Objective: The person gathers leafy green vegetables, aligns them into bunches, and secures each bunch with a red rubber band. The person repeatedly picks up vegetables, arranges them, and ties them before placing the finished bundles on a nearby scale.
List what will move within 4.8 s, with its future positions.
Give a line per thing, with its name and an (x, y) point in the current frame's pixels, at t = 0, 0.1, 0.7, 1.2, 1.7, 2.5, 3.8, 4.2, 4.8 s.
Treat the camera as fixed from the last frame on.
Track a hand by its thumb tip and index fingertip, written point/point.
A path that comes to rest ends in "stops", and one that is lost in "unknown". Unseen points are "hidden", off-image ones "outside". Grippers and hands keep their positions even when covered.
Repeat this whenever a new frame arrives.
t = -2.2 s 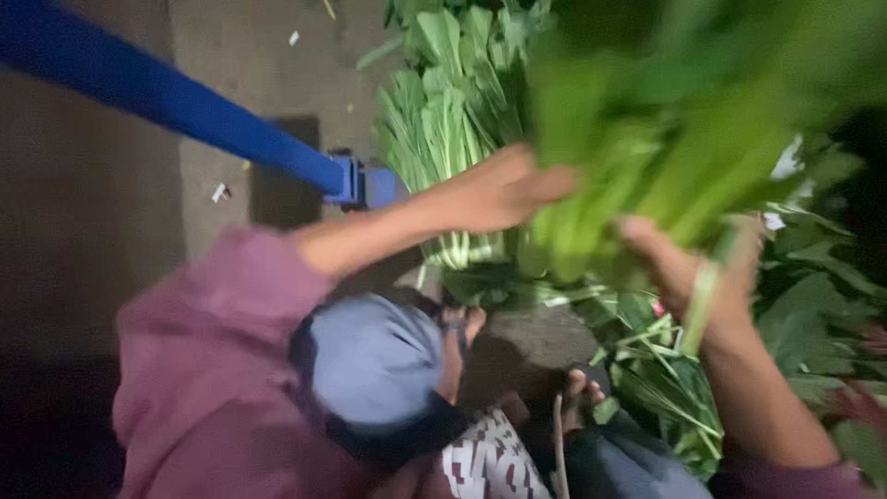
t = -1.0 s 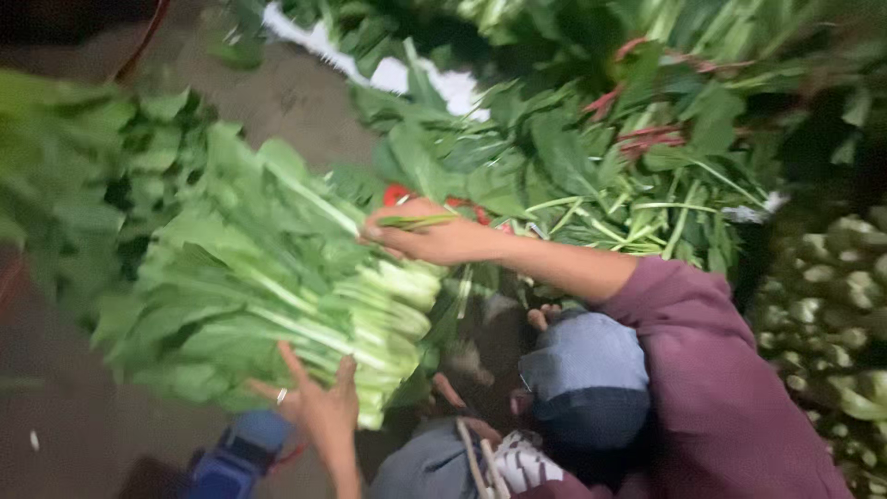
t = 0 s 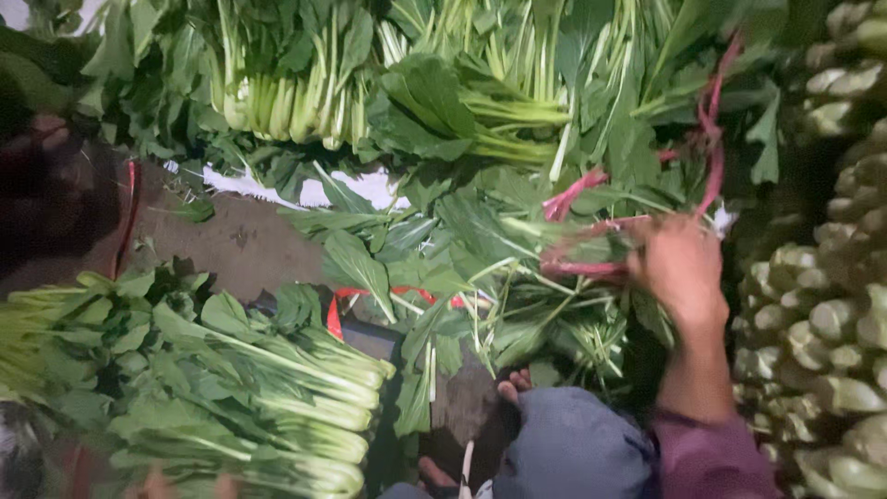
pink plastic tie string: (665, 215) (665, 198) (650, 157) stops
bunch of leafy greens: hidden hidden (404, 231) (388, 261) (363, 275) (397, 267) (400, 273) (405, 264) (394, 275)
leafy green plant: (471, 114) (471, 114) (471, 114) (449, 129) hidden hidden hidden hidden hidden
leafy green plant: hidden hidden (537, 44) (537, 44) (537, 44) outside hidden hidden hidden
left hand: (226, 448)/(170, 444) (256, 422)/(205, 404) (480, 251)/(488, 235) (451, 279)/(452, 254) (442, 312)/(442, 267) (430, 302)/(455, 270) (439, 308)/(455, 272) (421, 310)/(435, 278) (414, 323)/(431, 284)
right hand: (644, 256)/(645, 239) (628, 219)/(629, 202) (500, 260)/(493, 242) (524, 181)/(537, 149) (537, 179)/(534, 167) (642, 91)/(619, 85) (466, 294)/(462, 268) (494, 335)/(508, 341) (502, 48)/(512, 37)

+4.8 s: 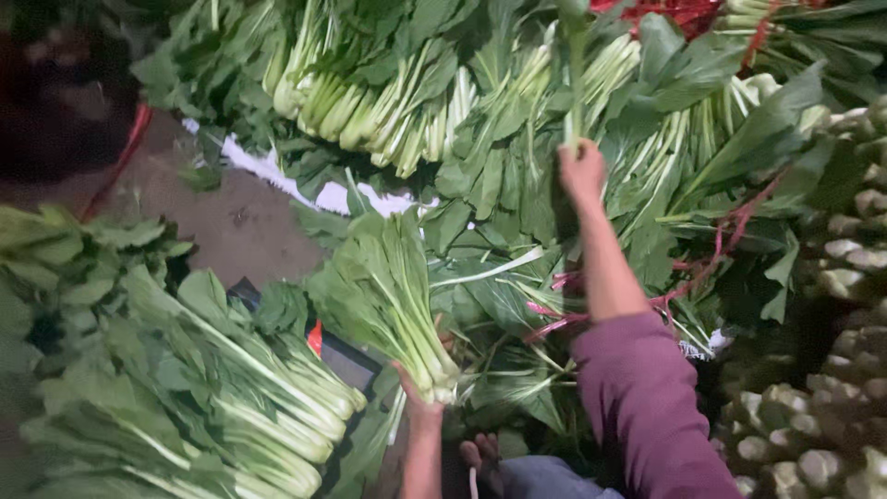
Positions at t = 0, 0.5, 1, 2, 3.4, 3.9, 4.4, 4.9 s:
bunch of leafy greens: (388, 305) (397, 306) (397, 330) (402, 324) (422, 343) (421, 336) (420, 337) (415, 328)
leafy green plant: (596, 90) (596, 90) (596, 110) (598, 126) (433, 239) (433, 239) (424, 237) (401, 227)
left hand: (395, 360)/(421, 324) (417, 364)/(456, 315) (407, 383)/(444, 346) (415, 376)/(453, 345) (421, 370)/(454, 349) (425, 365)/(454, 347) stops
right hand: (560, 133)/(571, 126) (485, 327)/(478, 300) (620, 49)/(621, 57) (622, 84)/(634, 76) (506, 378)/(500, 351) (520, 354)/(529, 356) (504, 293)/(498, 266) (494, 259)/(487, 228)

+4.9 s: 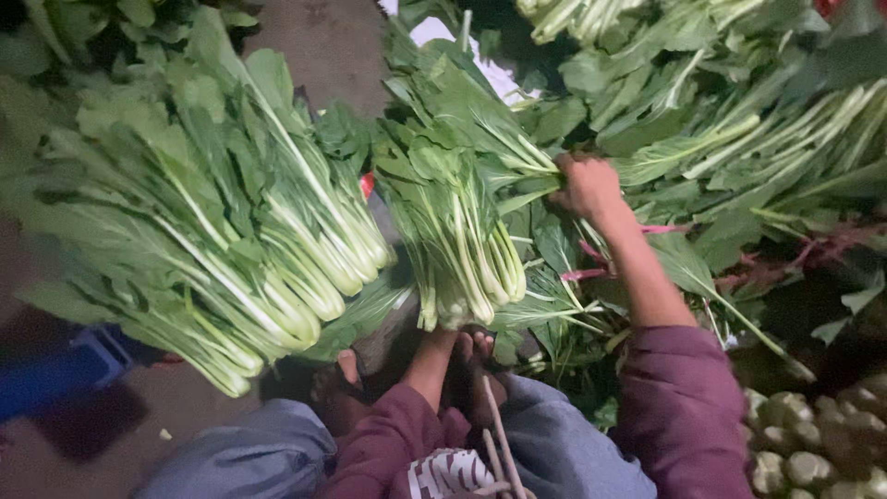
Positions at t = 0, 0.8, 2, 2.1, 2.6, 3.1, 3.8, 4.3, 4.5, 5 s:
bunch of leafy greens: (450, 229) (481, 224) (457, 183) (498, 190) (518, 182) (482, 121) (265, 214) (252, 234) (260, 238) (225, 203)
leafy green plant: (478, 122) (513, 116) hidden hidden hidden hidden hidden hidden hidden hidden
left hand: (447, 264)/(474, 259) (468, 252)/(489, 250) (458, 284)/(455, 258) (447, 281)/(443, 253) (466, 257)/(442, 244) (430, 171)/(454, 197) (222, 299)/(214, 280) (271, 306)/(202, 284) (280, 308)/(232, 284) (230, 294)/(148, 284)
right hand: (553, 196)/(561, 162) (578, 213)/(591, 167) (489, 292)/(498, 239) (488, 289)/(498, 245) (501, 237)/(510, 220) (497, 201)/(492, 191) (287, 298)/(329, 199) (289, 315)/(302, 210) (282, 317)/(297, 219) (273, 265)/(286, 173)

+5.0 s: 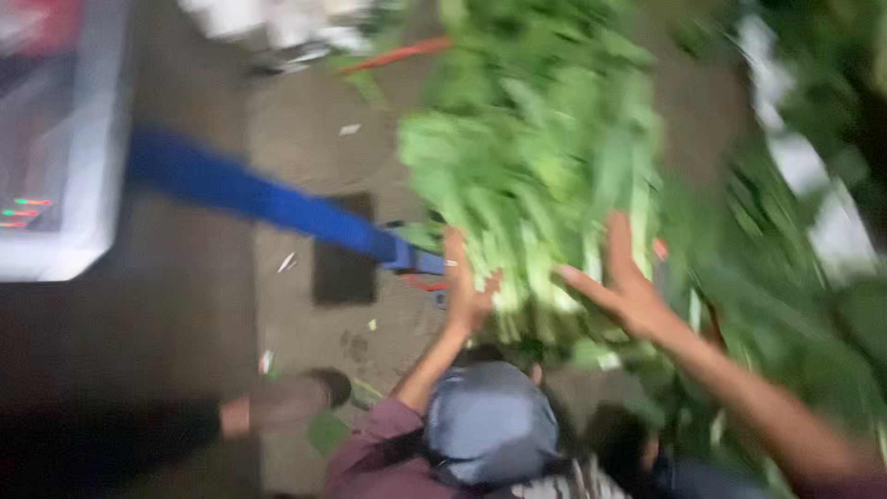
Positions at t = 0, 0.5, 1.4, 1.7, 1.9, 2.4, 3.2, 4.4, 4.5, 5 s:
bunch of leafy greens: (534, 208) (532, 206) (590, 243) (567, 233) (560, 239) (589, 233) (580, 241) stops
bunch of leafy greens: hidden hidden hidden hidden hidden hidden hidden (668, 346) (670, 356) outside
left hand: (502, 273)/(457, 230) (489, 260)/(451, 227) (564, 311)/(591, 291) (535, 314)/(559, 292) (537, 309)/(563, 289) (537, 302)/(565, 291) (518, 265)/(542, 241) (679, 386)/(694, 394) (680, 389)/(694, 398) (859, 435)/outside
right hand: (568, 276)/(616, 215) (610, 256)/(658, 215) (667, 320)/(676, 291) (598, 313)/(611, 281) (597, 301)/(615, 277) (553, 314)/(563, 276) outside outside outside outside

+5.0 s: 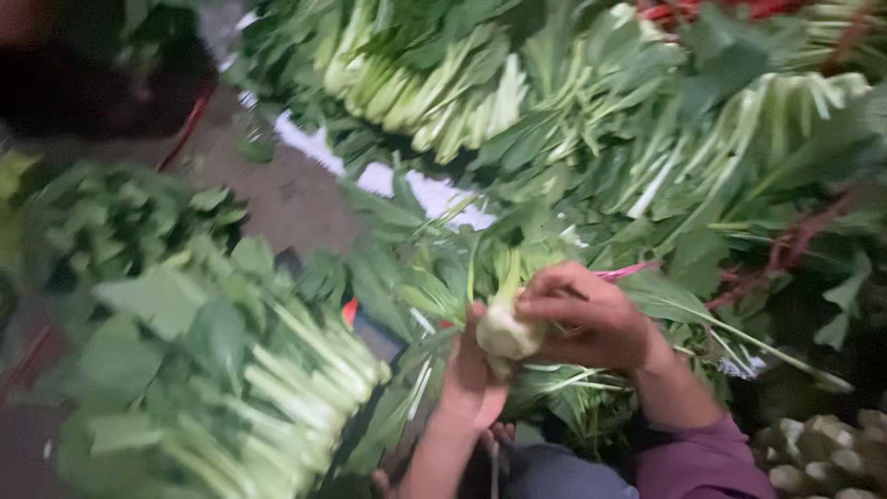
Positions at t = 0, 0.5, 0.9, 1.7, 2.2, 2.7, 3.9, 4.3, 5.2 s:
bunch of leafy greens: (478, 291) (422, 275) (429, 260) (443, 270) (434, 273) (433, 271) (433, 278) (435, 286) (489, 271)
leafy green plant: hidden hidden hidden hidden hidden hidden (603, 250) (575, 285) (551, 267)
left hand: (473, 315)/(511, 302) (460, 295)/(464, 288) (456, 294)/(472, 289) (488, 317)/(522, 312) (460, 334)/(490, 313) (448, 324)/(482, 303) (448, 337)/(479, 307) (440, 346)/(481, 318) (516, 332)/(500, 302)
right hand: (540, 342)/(532, 305) (499, 335)/(508, 323) (584, 215)/(585, 201) (559, 293)/(570, 275) (581, 130)/(576, 116) (560, 313)/(562, 305) (632, 314)/(578, 265) (579, 385)/(567, 395) (518, 352)/(551, 319)

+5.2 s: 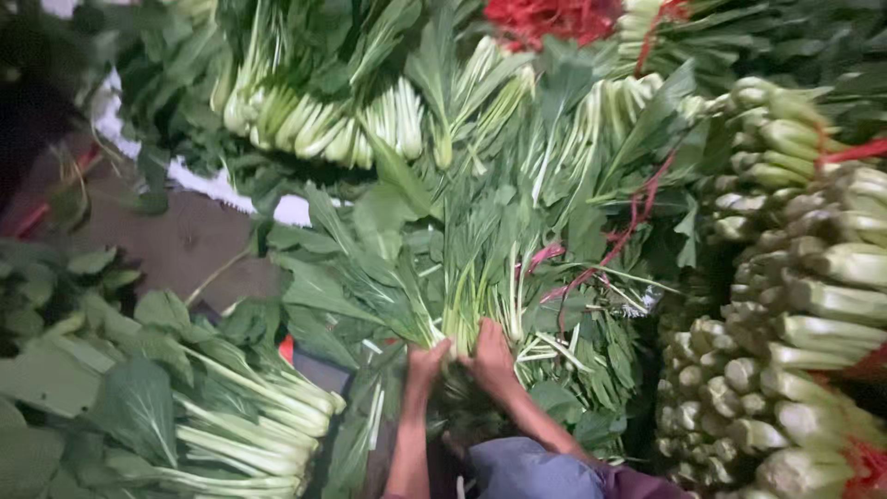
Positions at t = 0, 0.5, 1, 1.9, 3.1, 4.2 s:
bunch of leafy greens: (416, 284) (423, 288) (361, 305) (386, 310) (384, 276) (299, 228)
leafy green plant: (468, 270) (472, 268) (504, 243) hidden hidden hidden
left hand: (452, 334)/(431, 311) (435, 325)/(445, 324) (383, 370)/(405, 336) (404, 366)/(429, 341) (424, 306)/(441, 303) (324, 300)/(314, 257)
right hand: (458, 353)/(480, 314) (464, 348)/(482, 307) (552, 302)/(531, 286) (524, 338)/(528, 336) (439, 287)/(435, 304) (353, 317)/(344, 250)

